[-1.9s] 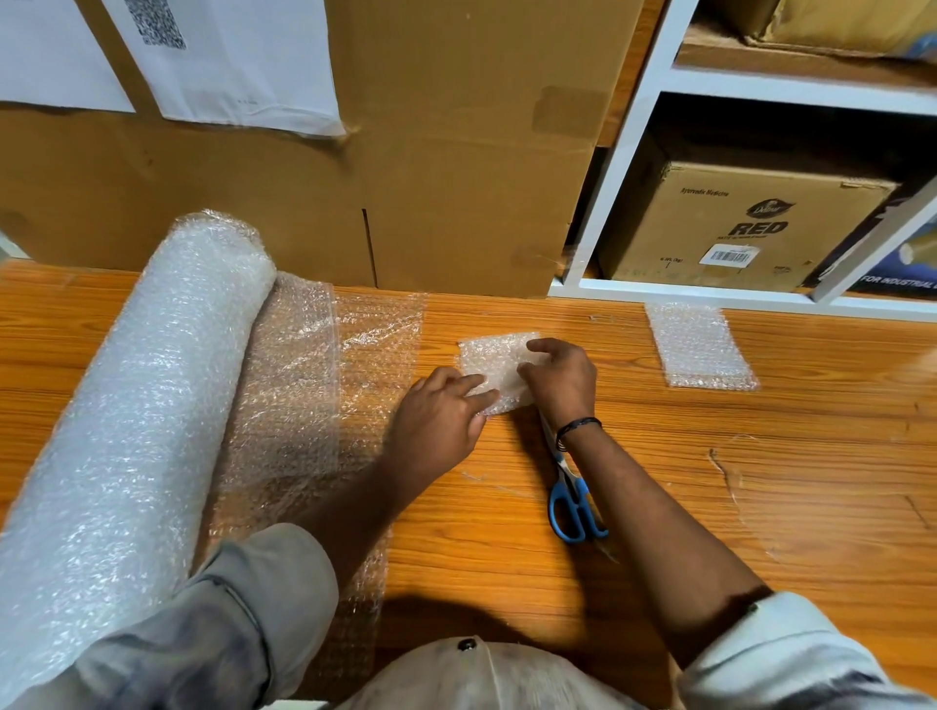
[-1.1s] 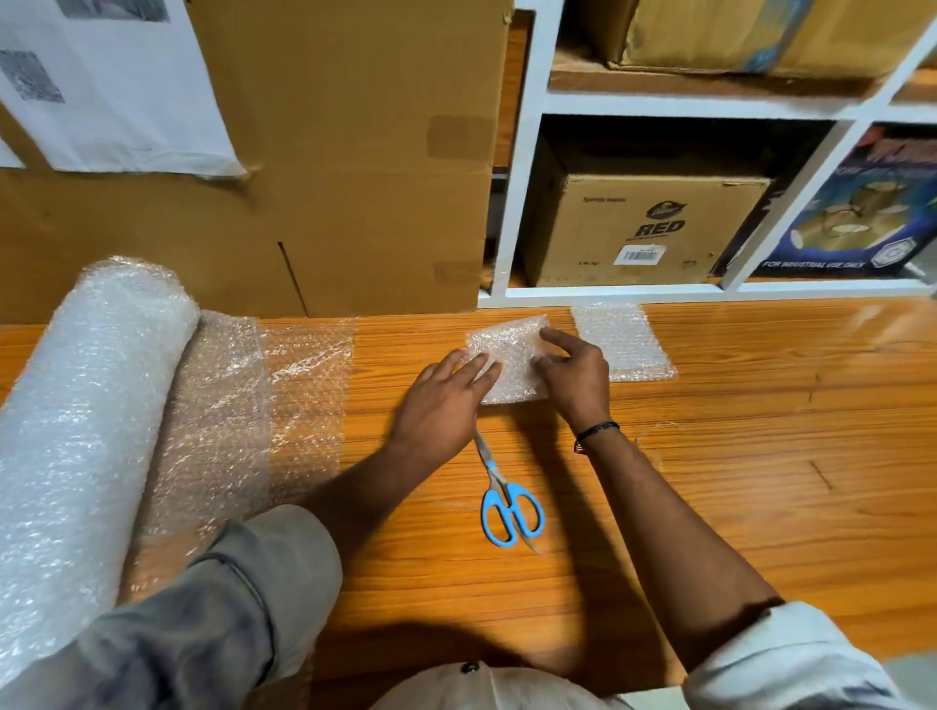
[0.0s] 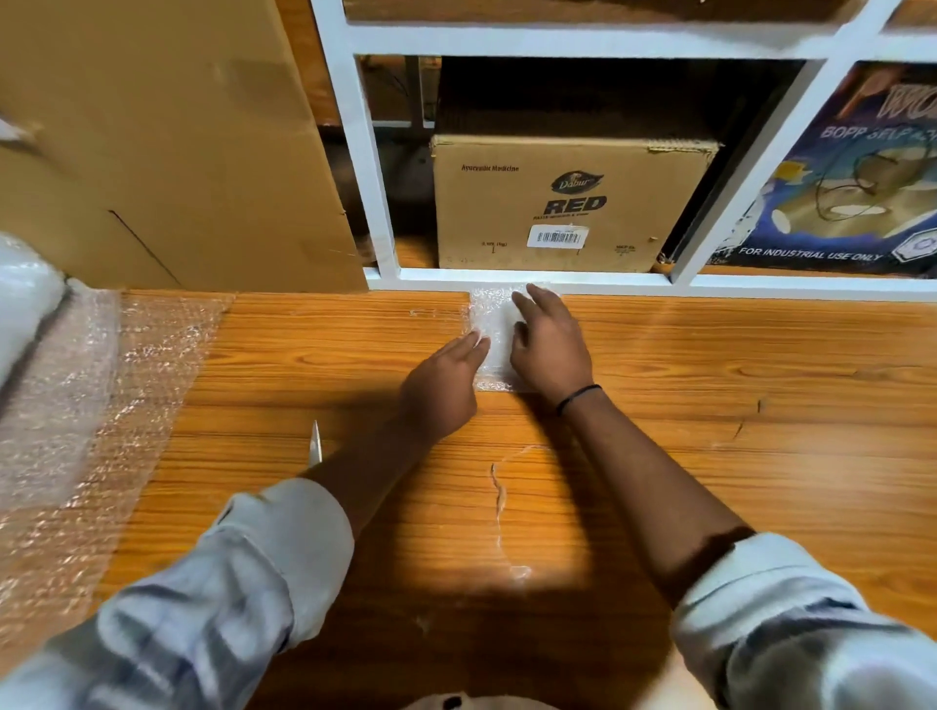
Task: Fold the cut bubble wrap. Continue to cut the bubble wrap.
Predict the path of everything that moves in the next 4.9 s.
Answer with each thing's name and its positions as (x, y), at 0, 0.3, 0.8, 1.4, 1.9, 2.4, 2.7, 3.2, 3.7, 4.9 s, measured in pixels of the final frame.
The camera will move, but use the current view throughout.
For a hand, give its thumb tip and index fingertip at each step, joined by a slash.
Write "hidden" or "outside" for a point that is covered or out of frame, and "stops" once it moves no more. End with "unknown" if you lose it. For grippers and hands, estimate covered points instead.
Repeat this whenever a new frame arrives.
small folded bubble wrap piece: (499, 337) (521, 335) (526, 332) (528, 336) (531, 344) stops
bubble wrap roll: (21, 307) (21, 307) (21, 307) (21, 307) (21, 307) (21, 307) (21, 307) (21, 307) outside outside
left hand: (458, 384)/(485, 335) (471, 380)/(494, 333) (496, 374)/(491, 344) (492, 382)/(486, 336) (410, 410)/(411, 367) (202, 445)/(213, 401) (79, 480)/(96, 434) (40, 519)/(24, 464) outside outside
right hand: (523, 333)/(522, 303) (512, 343)/(516, 316) (505, 334)/(518, 301) (505, 346)/(527, 308) (419, 391)/(442, 340) (222, 428)/(246, 371) (91, 486)/(115, 428) (24, 531)/(84, 471) (50, 547)/(94, 482) outside/(44, 511)

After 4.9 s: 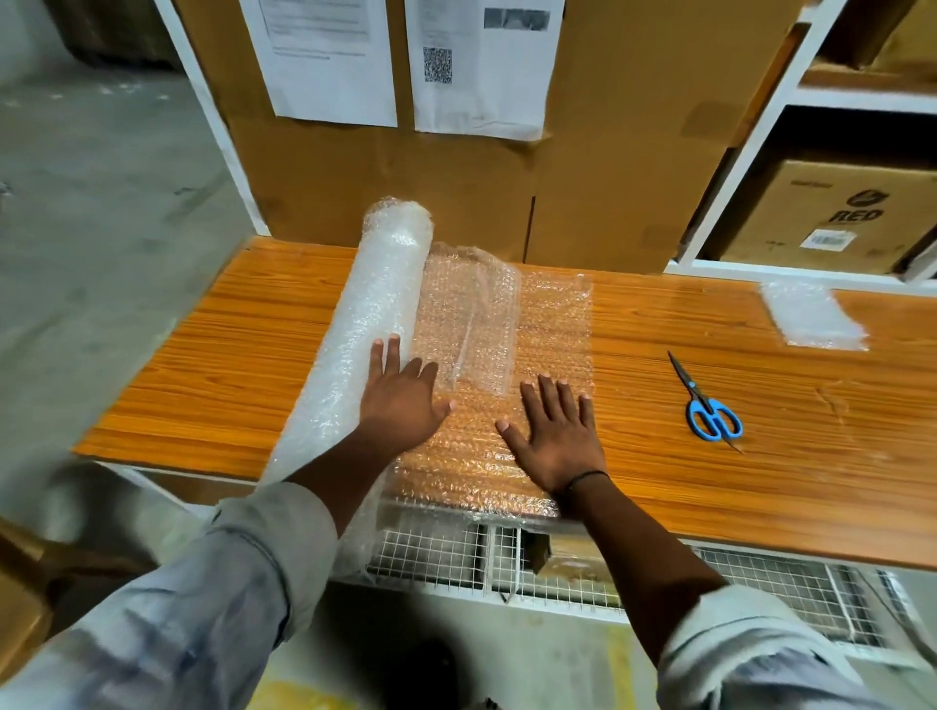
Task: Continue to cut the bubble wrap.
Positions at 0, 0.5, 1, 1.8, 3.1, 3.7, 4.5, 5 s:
bubble wrap roll: (356, 354) (376, 352) (369, 357) (363, 358) (358, 363) (349, 372) (355, 357) (356, 357)
left hand: (456, 398)/(434, 359) (480, 389)/(490, 346) (440, 355)/(446, 323) (432, 379)/(419, 344) (433, 333)/(418, 334) (475, 404)/(476, 387) (454, 305)/(449, 294) (324, 320)/(285, 309)
right hand: (505, 420)/(530, 380) (536, 417)/(549, 382) (529, 414)/(551, 385) (617, 404)/(611, 372) (550, 421)/(576, 392) (551, 424)/(571, 392) (682, 435)/(688, 416) (684, 415)/(693, 410)

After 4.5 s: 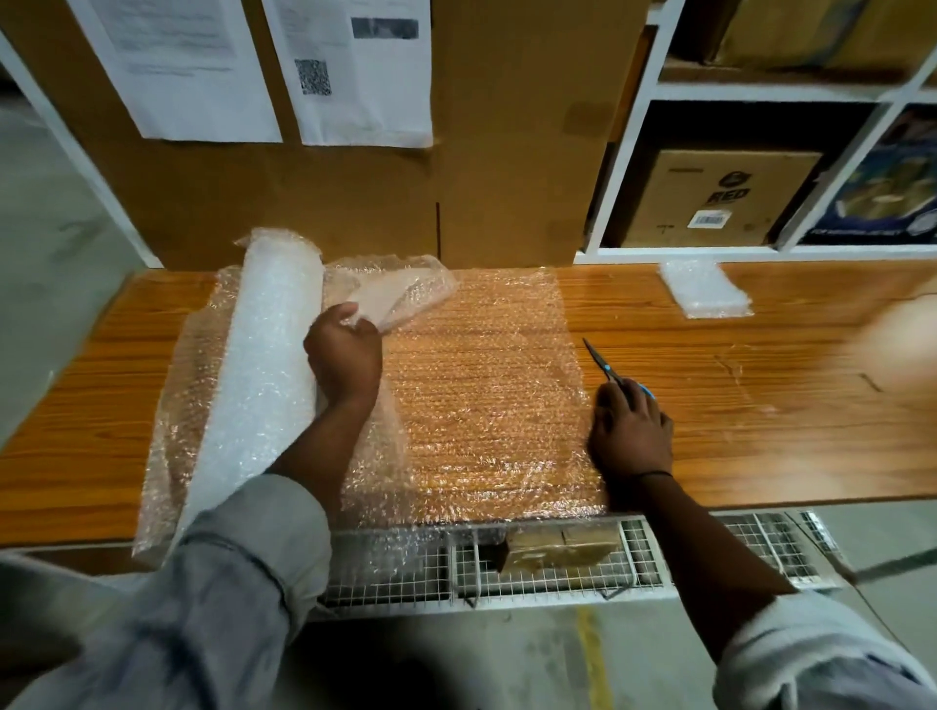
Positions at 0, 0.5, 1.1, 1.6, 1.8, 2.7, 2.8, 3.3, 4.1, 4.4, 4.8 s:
bubble wrap roll: (261, 388) (264, 388) (256, 414) (256, 414) (256, 414) (256, 417) (254, 420) stops
blue-handled scissors: (615, 379) (607, 373) (598, 370) (565, 465) (577, 512) (560, 631) (564, 638) (535, 629) (520, 580) (519, 569) (517, 553)
left hand: (361, 320)/(355, 310) (218, 353)/(172, 347) (411, 383)/(402, 365) (492, 496)/(490, 481) (519, 564)/(506, 520) (453, 543)/(483, 506) (462, 543)/(483, 513) (478, 543)/(491, 524) (482, 539)/(494, 519) (485, 543)/(497, 524) (476, 538)/(491, 516)
right hand: (602, 417)/(605, 398) (602, 398)/(610, 391) (592, 382)/(598, 371) (568, 498)/(544, 468) (597, 544)/(563, 512) (560, 635)/(523, 620) (562, 624)/(525, 630) (521, 612)/(511, 639) (501, 559)/(496, 601) (502, 555)/(498, 597) (508, 547)/(509, 585)

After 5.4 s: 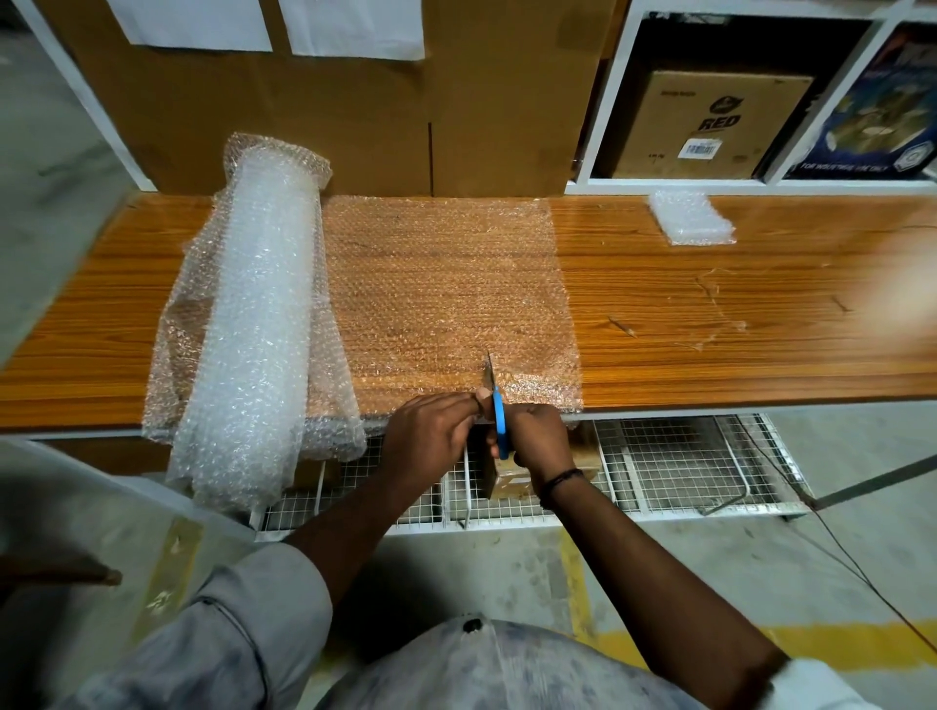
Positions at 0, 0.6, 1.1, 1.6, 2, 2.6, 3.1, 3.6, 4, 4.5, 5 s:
bubble wrap roll: (256, 319) (258, 319) (260, 318) (261, 320) (270, 319) (265, 298) (261, 288) (262, 284) (266, 293) stops
blue-handled scissors: (496, 401) (496, 384) (499, 366) (496, 351) (503, 365) (500, 378) (500, 348) (503, 364) (500, 344) (497, 331) (495, 312)
left hand: (463, 421)/(478, 404) (462, 422)/(479, 405) (466, 413)/(482, 401) (471, 410)/(485, 402) (487, 359)/(488, 358) (580, 336)/(562, 356) (471, 339)/(470, 330) (471, 336)/(468, 335) (464, 341)/(467, 336) (468, 335)/(469, 334) (471, 334)/(471, 335)
right hand: (493, 404)/(490, 431) (476, 373)/(482, 407) (485, 358)/(493, 386) (477, 346)/(484, 370) (490, 370)/(495, 386) (513, 368)/(509, 375) (483, 347)/(492, 369) (486, 348)/(494, 390) (483, 336)/(486, 370) (484, 329)/(489, 350) (482, 302)/(490, 338)

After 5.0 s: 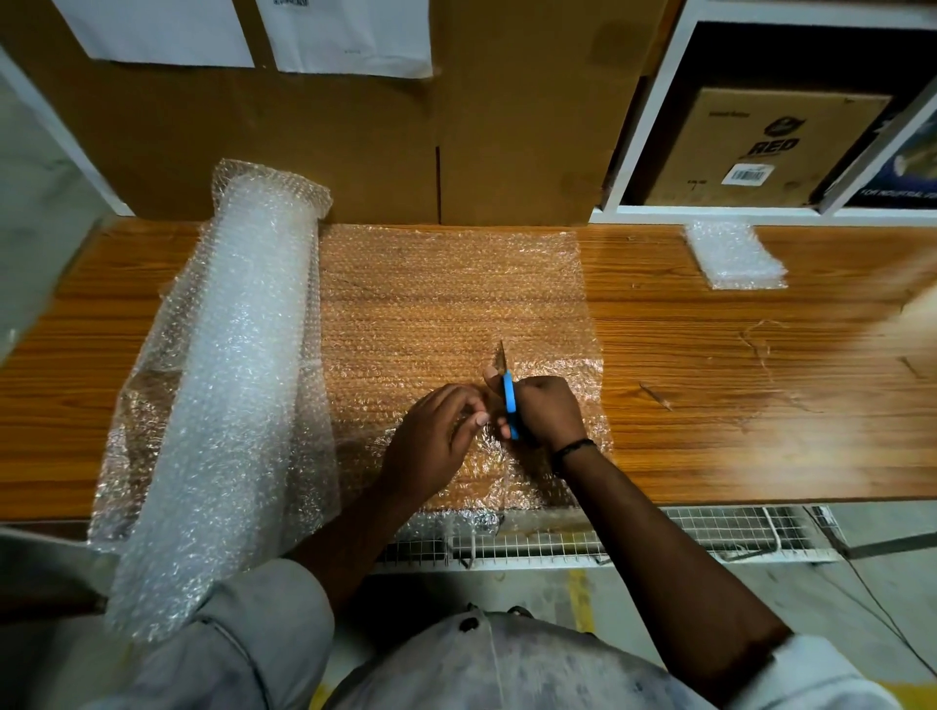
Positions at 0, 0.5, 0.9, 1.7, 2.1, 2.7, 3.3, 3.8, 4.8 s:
bubble wrap roll: (234, 381) (236, 381) (238, 380) (243, 382) (246, 382) (241, 359) (246, 320) (250, 318) (254, 318)
blue-handled scissors: (508, 385) (504, 369) (504, 359) (508, 337) (514, 341) (523, 338) (512, 317) (514, 315) (513, 298)
left hand: (479, 413)/(479, 413) (480, 412)/(479, 412) (481, 411)/(479, 414) (481, 411)/(481, 415) (477, 392)/(475, 398) (491, 323)/(496, 310) (486, 313)/(488, 306) stops
right hand: (493, 375)/(502, 415) (486, 362)/(499, 397) (492, 352)/(504, 386) (488, 332)/(501, 365) (502, 348)/(511, 365) (499, 331)/(507, 361) (493, 307)/(498, 343) (491, 305)/(505, 342) (488, 284)/(502, 322)

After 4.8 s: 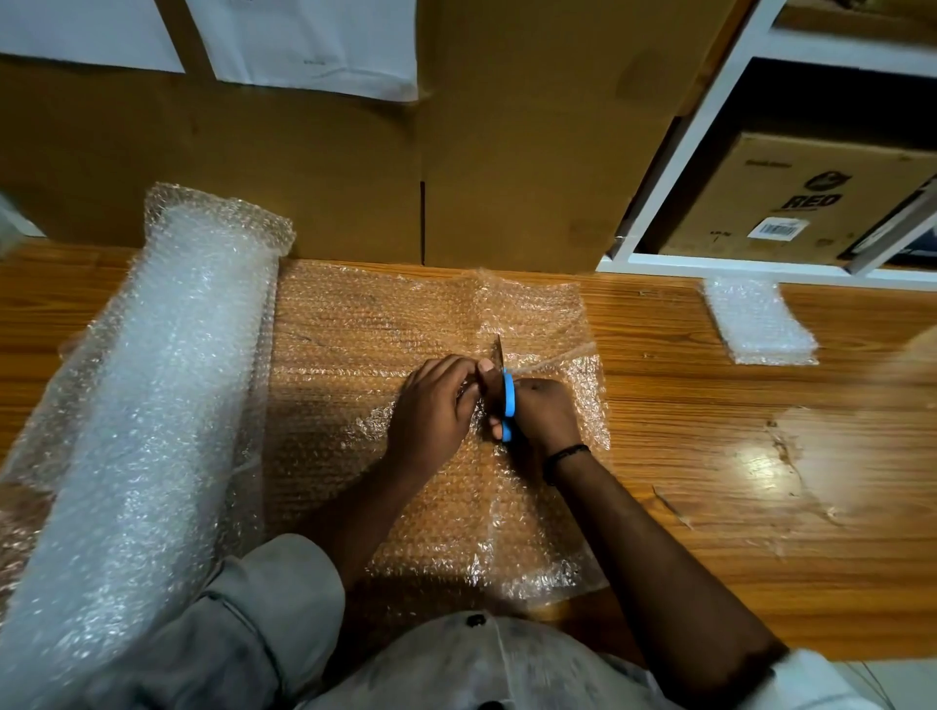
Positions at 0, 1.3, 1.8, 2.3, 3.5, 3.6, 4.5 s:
bubble wrap roll: (158, 422) (160, 423) (159, 421) (162, 406) (168, 383) (168, 382) (157, 423)
blue-handled scissors: (507, 384) (512, 346) (509, 331) (518, 335) (504, 310) (505, 309) (557, 386)
left hand: (472, 385)/(476, 374) (480, 381)/(483, 381) (479, 379)/(481, 380) (477, 325)/(476, 301) (471, 304)/(483, 297) (471, 303)/(482, 297) (538, 443)/(532, 399)
right hand: (477, 365)/(492, 410) (482, 331)/(504, 367) (478, 319)/(502, 358) (491, 332)/(507, 358) (480, 302)/(503, 340) (479, 299)/(501, 339) (560, 399)/(574, 395)

